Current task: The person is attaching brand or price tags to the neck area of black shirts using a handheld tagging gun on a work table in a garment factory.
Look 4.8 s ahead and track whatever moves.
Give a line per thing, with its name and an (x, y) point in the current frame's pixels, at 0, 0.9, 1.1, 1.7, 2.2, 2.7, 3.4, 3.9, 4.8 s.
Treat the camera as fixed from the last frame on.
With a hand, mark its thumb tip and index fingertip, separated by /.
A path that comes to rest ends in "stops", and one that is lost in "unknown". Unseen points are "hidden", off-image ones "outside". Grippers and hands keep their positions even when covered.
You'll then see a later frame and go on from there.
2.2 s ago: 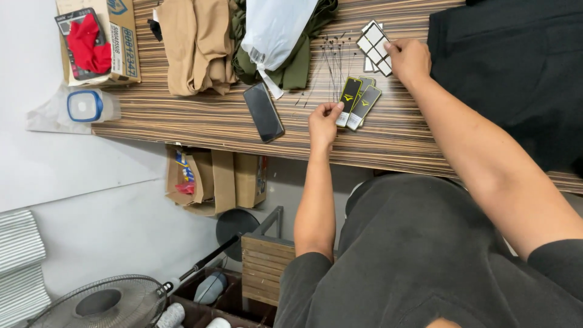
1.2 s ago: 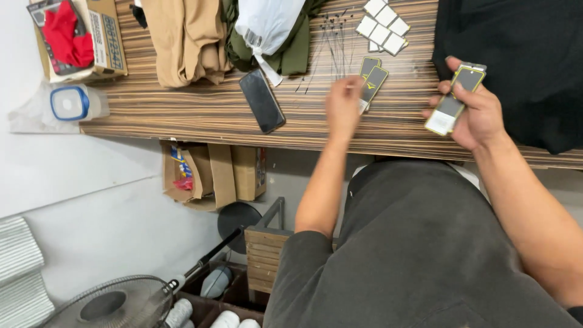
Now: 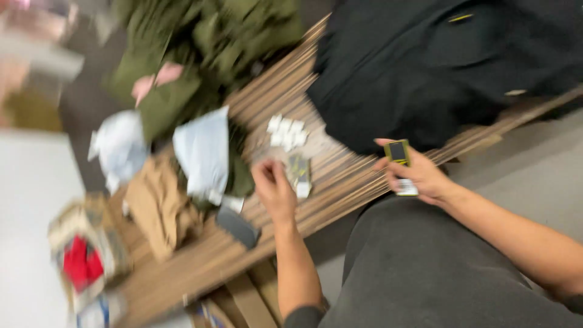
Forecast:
black and yellow hang tag: (401, 167) (575, 120) outside outside outside outside outside outside (525, 102)
thin black tag fastener string: hidden hidden (513, 153) outside outside outside outside outside (523, 61)
left hand: (276, 164)/(272, 162) (505, 169)/(506, 170) (516, 153)/(515, 147) outside outside outside outside outside (543, 61)/(542, 52)
right hand: (388, 164)/(381, 141) (542, 117)/(545, 100) outside outside outside outside outside outside (518, 62)/(509, 61)

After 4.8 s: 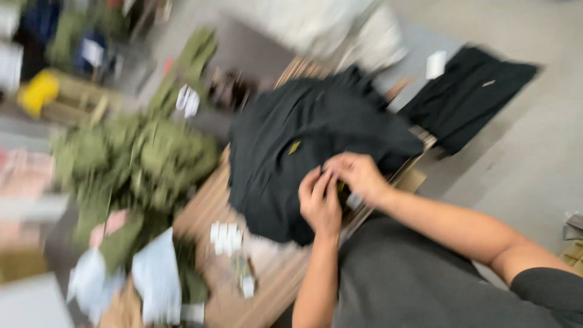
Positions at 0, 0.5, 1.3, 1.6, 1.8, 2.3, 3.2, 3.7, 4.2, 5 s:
black and yellow hang tag: (348, 193) (316, 183) (322, 172) (324, 172) stops
thin black tag fastener string: (332, 168) (298, 172) (292, 154) (289, 151) (290, 151) (291, 148) (294, 150) (293, 150) (295, 150) (296, 146)
left hand: (332, 174)/(326, 171) (285, 170)/(281, 168) (282, 162)/(285, 159) (282, 160)/(285, 158) (281, 160)/(284, 157) (276, 151)/(278, 148) (286, 159)/(287, 161) (286, 162)/(289, 164) (286, 159)/(290, 160) (300, 157)/(289, 152)
right hand: (332, 168)/(328, 168) (303, 160)/(300, 157) (295, 140)/(300, 154) (288, 142)/(300, 148) (292, 141)/(300, 145) (294, 144)/(301, 147) (293, 140)/(300, 148) (292, 139)/(300, 149) (291, 140)/(301, 149) (295, 147)/(300, 146)

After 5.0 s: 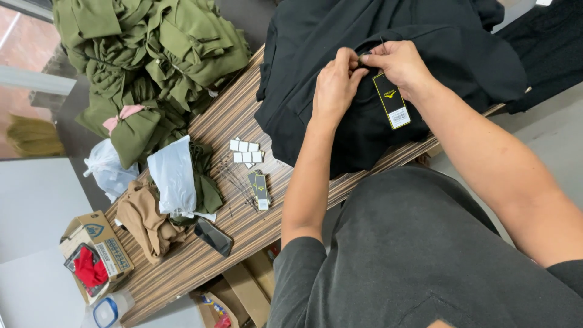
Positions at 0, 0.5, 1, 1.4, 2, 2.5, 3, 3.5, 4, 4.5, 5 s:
thin black tag fastener string: (363, 56) (365, 57) (378, 52) (376, 55) (378, 57) (378, 54) (376, 55) (375, 57) (376, 59) stops
left hand: (364, 73)/(354, 64) (359, 66)/(353, 64) (371, 54)/(375, 54) (374, 58)/(372, 53) (372, 56)/(371, 54) (374, 52)/(371, 49) (375, 53)/(373, 51) (376, 54)/(374, 56) (379, 60)/(375, 57) (383, 61)/(377, 58) (312, 138)/(291, 137)
right hand: (361, 59)/(368, 59) (363, 60)/(368, 61) (366, 63)/(370, 66) (366, 64)/(369, 64) (382, 54)/(374, 63) (384, 53)/(376, 64) (380, 55)/(374, 63) (373, 59)/(369, 61) (373, 61)/(372, 62) (373, 60)/(372, 61) (467, 90)/(504, 63)

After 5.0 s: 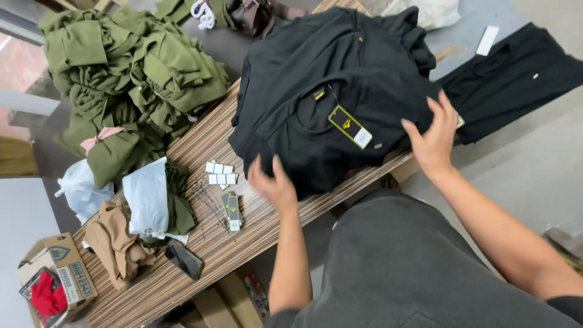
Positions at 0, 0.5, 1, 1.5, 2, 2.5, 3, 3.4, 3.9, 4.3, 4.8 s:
black and yellow hang tag: (350, 127) (350, 127) (354, 118) (461, 197) hidden hidden hidden hidden hidden (481, 50) (481, 50)
black T-shirt: (332, 123) (331, 134) (327, 135) (447, 204) (437, 203) (565, 178) outside outside (526, 42) (498, 93) (498, 93)
left hand: (277, 158)/(258, 157) (284, 201)/(289, 206) (304, 195)/(296, 196) unknown
right hand: (405, 119)/(430, 99) (417, 135)/(423, 140) (443, 118)/(424, 112) outside (572, 211)/(534, 226) outside outside outside outside outside (513, 78)/(505, 76)

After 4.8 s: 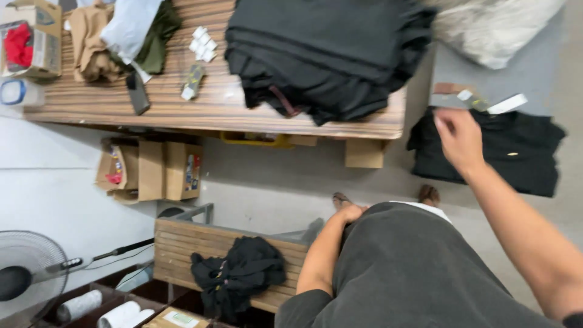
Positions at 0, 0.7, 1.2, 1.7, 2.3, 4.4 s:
black T-shirt: (328, 32) (317, 29) outside (304, 55) (290, 47) (239, 55)
left hand: (372, 206)/(352, 208) (237, 120)/(240, 115) (236, 25)/(239, 16) (221, 95)/(224, 90) (269, 28)/(270, 10) (194, 86)/(189, 85)
right hand: (440, 122)/(438, 117) (365, 50)/(364, 44) (375, 28)/(367, 27) (355, 101)/(357, 95) (289, 9)/(281, 5) unknown

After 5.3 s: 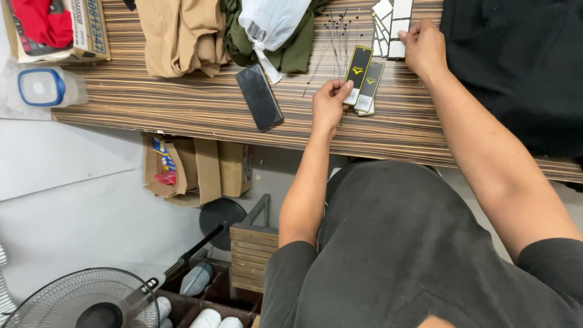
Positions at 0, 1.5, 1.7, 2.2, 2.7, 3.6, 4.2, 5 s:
black and yellow hang tag: (356, 75) (452, 93) (448, 99) (453, 104) (458, 112) outside outside outside
thin black tag fastener string: (316, 71) (315, 75) (314, 76) (322, 77) (322, 80) (521, 139) outside outside
left hand: (351, 84)/(349, 88) (329, 84)/(324, 89) (335, 86)/(330, 90) (322, 75)/(321, 90) (313, 82)/(318, 85) (484, 141)/(486, 137) outside outside
right hand: (399, 33)/(410, 39) (448, 68)/(449, 58) (446, 74)/(444, 67) (444, 82)/(443, 73) (452, 83)/(447, 85) (570, 95)/outside outside outside

